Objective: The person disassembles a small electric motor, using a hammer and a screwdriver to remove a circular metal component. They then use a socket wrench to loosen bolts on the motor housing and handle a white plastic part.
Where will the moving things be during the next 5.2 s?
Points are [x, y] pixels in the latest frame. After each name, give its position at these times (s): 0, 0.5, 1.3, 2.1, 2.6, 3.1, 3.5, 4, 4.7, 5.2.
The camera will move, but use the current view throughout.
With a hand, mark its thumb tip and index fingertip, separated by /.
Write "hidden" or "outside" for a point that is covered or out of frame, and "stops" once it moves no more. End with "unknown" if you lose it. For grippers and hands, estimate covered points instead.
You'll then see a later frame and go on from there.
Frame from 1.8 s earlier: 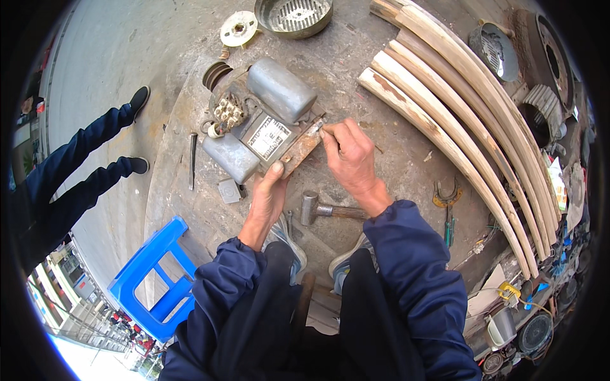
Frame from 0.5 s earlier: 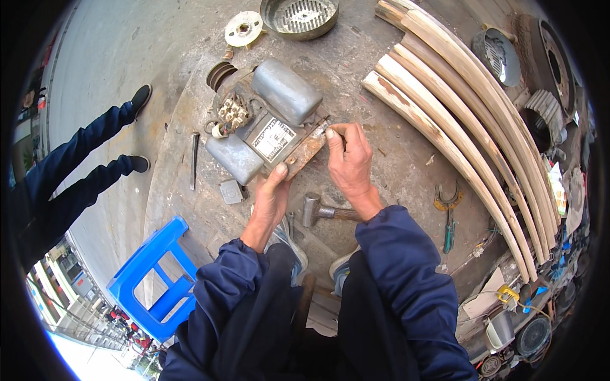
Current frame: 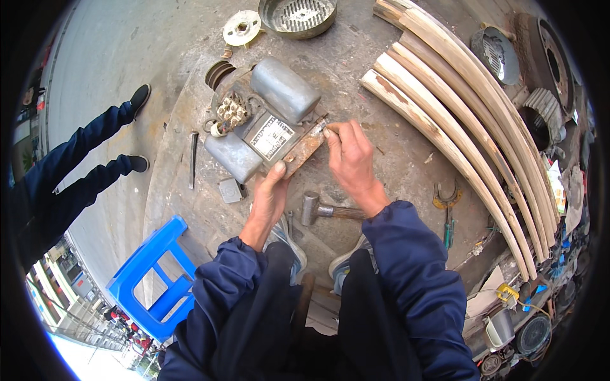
grey electric motor with rusty end disc: [267, 122] [268, 122] [268, 122] [267, 122] [267, 121] [268, 122] [268, 121] [265, 123] [261, 116] [256, 104]
thin rusty bolt: [379, 150] [379, 150] [379, 150] [379, 150] [379, 150] [379, 150] [379, 150] [379, 150] [379, 150] [357, 144]
left hand: [280, 163]/[282, 145] [280, 163]/[280, 144] [279, 163]/[281, 144] [277, 164]/[279, 146] [278, 164]/[278, 144] [277, 165]/[276, 144] [277, 164]/[277, 145] [273, 166]/[275, 146] [244, 146]/[262, 135] [217, 111]/[250, 114]
right hand: [330, 130]/[332, 128] [330, 131]/[332, 130] [330, 131]/[333, 130] [328, 131]/[331, 128] [329, 131]/[332, 130] [329, 131]/[332, 129] [328, 131]/[332, 128] [326, 132]/[330, 129] [378, 158]/[384, 152] [383, 155]/[388, 151]

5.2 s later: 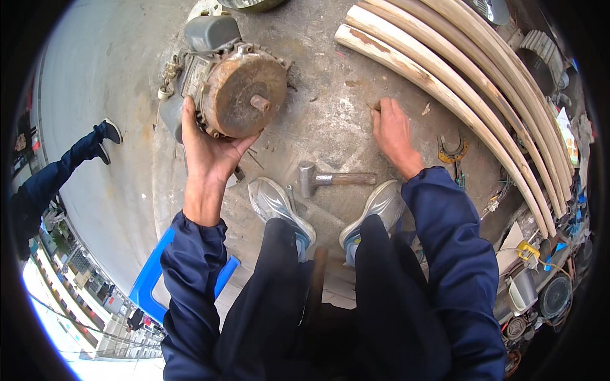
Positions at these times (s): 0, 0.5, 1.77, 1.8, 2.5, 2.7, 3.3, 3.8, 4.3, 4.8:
thin rusty bolt: [337, 102] [304, 99] hidden hidden hidden hidden hidden hidden hidden hidden
left hand: [187, 101]/[225, 96] [177, 90]/[218, 88] [176, 91]/[220, 88] [176, 91]/[220, 88] [177, 91]/[221, 92] [176, 91]/[221, 91] [175, 91]/[219, 93] [176, 91]/[219, 94] [178, 87]/[214, 93] [190, 83]/[217, 92]
right hand: [375, 112]/[380, 107] [291, 96]/[291, 107] [275, 91]/[272, 103] [275, 92]/[272, 104] [278, 89]/[269, 104] [278, 92]/[274, 107] [276, 91]/[273, 102] [279, 87]/[277, 99] [273, 86]/[268, 103] [275, 86]/[272, 100]

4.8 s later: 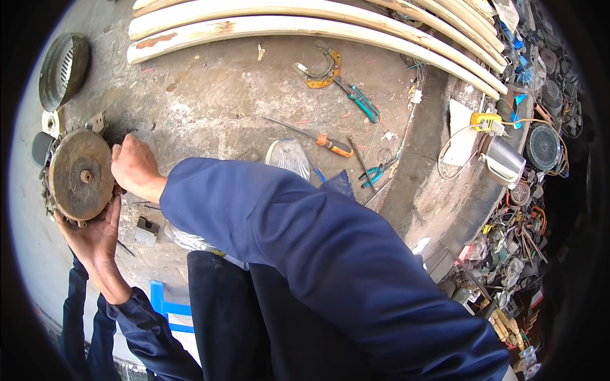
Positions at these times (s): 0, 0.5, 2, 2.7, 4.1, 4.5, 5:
T-handle socket wrench: [376, 193] hidden hidden [396, 158] [147, 178] [132, 171] [143, 161]
left hand: [58, 201]/[84, 184] [61, 203]/[91, 175] [57, 208]/[89, 182] [58, 208]/[92, 178] [60, 208]/[93, 176] [61, 201]/[92, 166] [70, 194]/[105, 165]
right hand: [118, 142]/[127, 152] [123, 137]/[133, 152] [339, 155]/[346, 158] [394, 164]/[397, 161] [212, 164]/[200, 151] [213, 144]/[205, 136] [235, 59]/[217, 86]

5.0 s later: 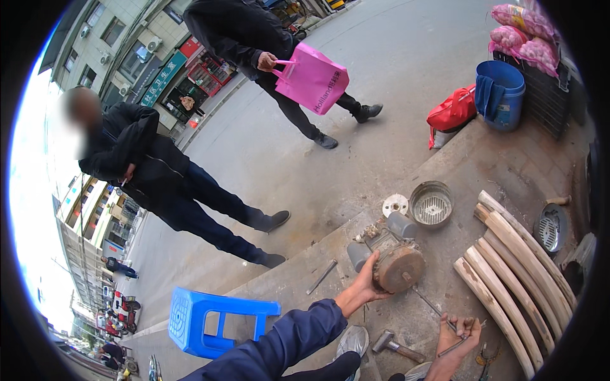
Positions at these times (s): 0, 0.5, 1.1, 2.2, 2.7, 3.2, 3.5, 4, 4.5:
T-handle socket wrench: [437, 311] [451, 307] [441, 320] [442, 320] [441, 320] [443, 321] [440, 321] [442, 321] [439, 326]
right hand: [481, 317]/[470, 321] [487, 311]/[482, 303] [465, 328]/[466, 320] [456, 344]/[469, 325] [465, 339]/[478, 321] [453, 346]/[467, 334] [461, 340]/[467, 333] [454, 350]/[466, 335] [464, 343]/[478, 332]

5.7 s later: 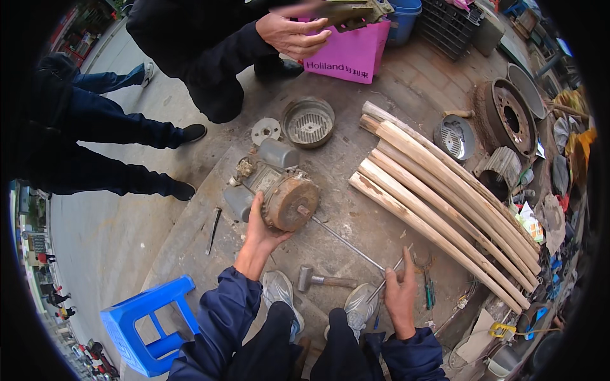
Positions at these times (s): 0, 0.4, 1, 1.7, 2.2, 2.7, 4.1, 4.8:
right hand: [390, 271]/[403, 251] [384, 279]/[386, 267] [394, 268]/[405, 249] [388, 270]/[391, 265] [391, 277]/[396, 258] [391, 266]/[394, 260] [394, 263]/[400, 248] [385, 276]/[388, 269]

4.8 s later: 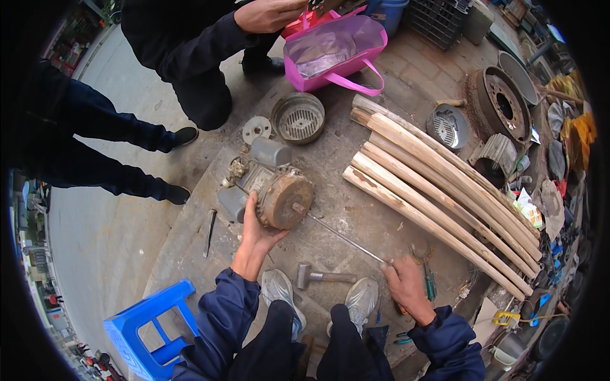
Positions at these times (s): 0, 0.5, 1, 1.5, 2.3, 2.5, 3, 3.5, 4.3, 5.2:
grey electric motor with rusty end disc: [272, 191] [271, 191] [271, 190] [272, 191] [272, 191] [271, 191] [270, 192] [271, 190] [274, 196] [273, 205]
T-handle socket wrench: [356, 245] [355, 247] [355, 246] [356, 244] [357, 241] [357, 239] [350, 242] [348, 240] [367, 241] [349, 247]
right hand: [384, 269]/[387, 262] [384, 262]/[388, 275] [389, 254]/[383, 265] [397, 253]/[394, 247] [388, 267]/[394, 239] [388, 262]/[394, 235] [368, 260]/[368, 250] [371, 252]/[365, 255] [396, 265]/[389, 263] [375, 273]/[369, 267]

